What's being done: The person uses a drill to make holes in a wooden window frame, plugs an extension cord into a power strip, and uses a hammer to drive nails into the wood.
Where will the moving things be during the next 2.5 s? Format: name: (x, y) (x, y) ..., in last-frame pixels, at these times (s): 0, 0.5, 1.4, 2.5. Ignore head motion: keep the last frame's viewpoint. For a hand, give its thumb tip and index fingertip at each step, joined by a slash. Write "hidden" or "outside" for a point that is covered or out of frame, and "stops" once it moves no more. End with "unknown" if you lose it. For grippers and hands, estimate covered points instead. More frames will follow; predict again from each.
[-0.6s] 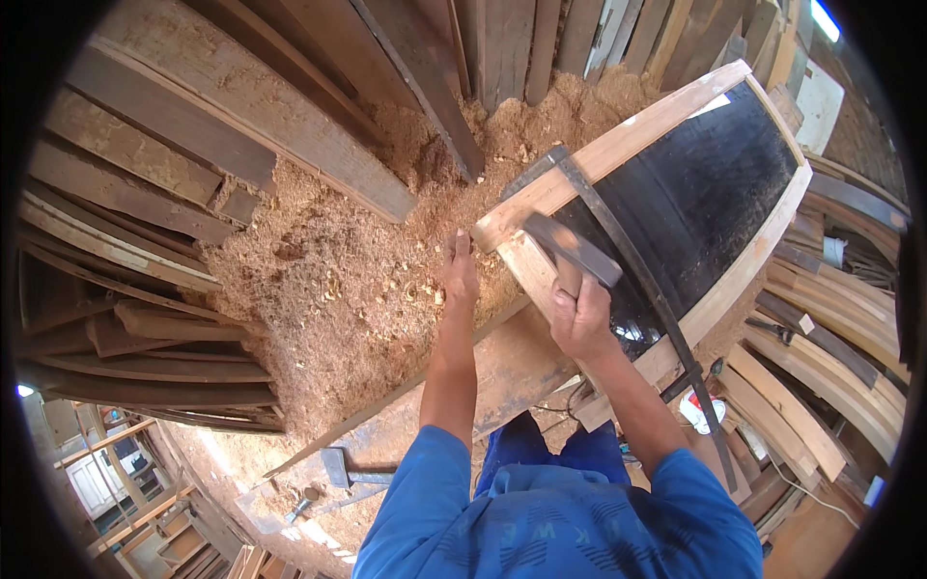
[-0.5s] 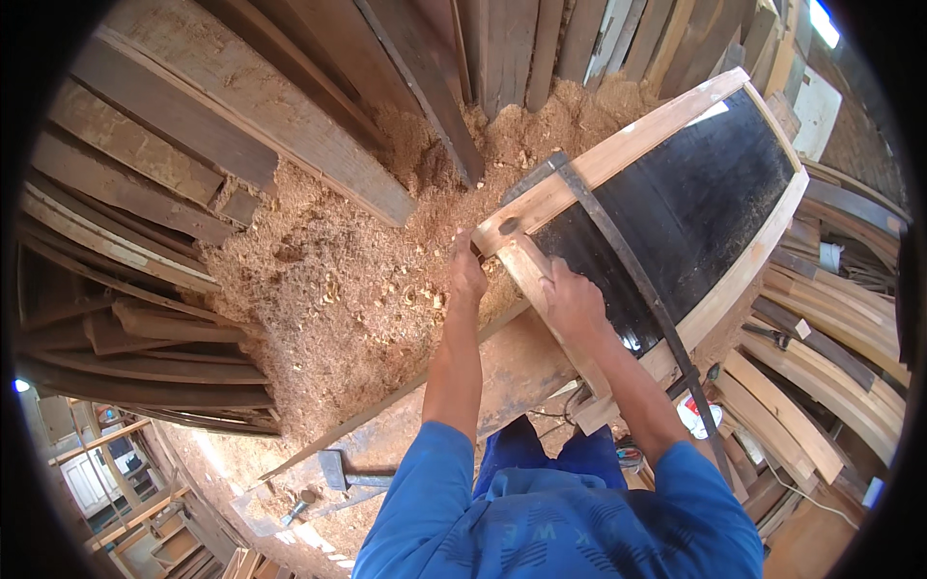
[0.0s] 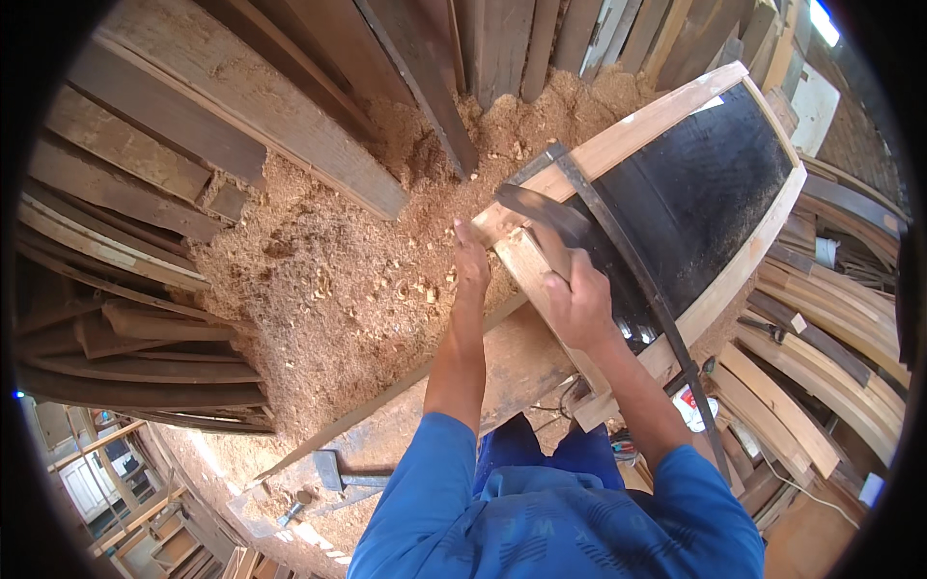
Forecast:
hammer with wooden handle: (549, 239) (533, 248) (544, 235) (513, 383)
left hand: (454, 219)/(466, 227) (456, 220)/(468, 221) (460, 222)/(471, 228) (516, 171)/(496, 169)
right hand: (542, 271)/(560, 269) (546, 283)/(564, 279) (551, 279)/(571, 276) (570, 420)/(572, 405)

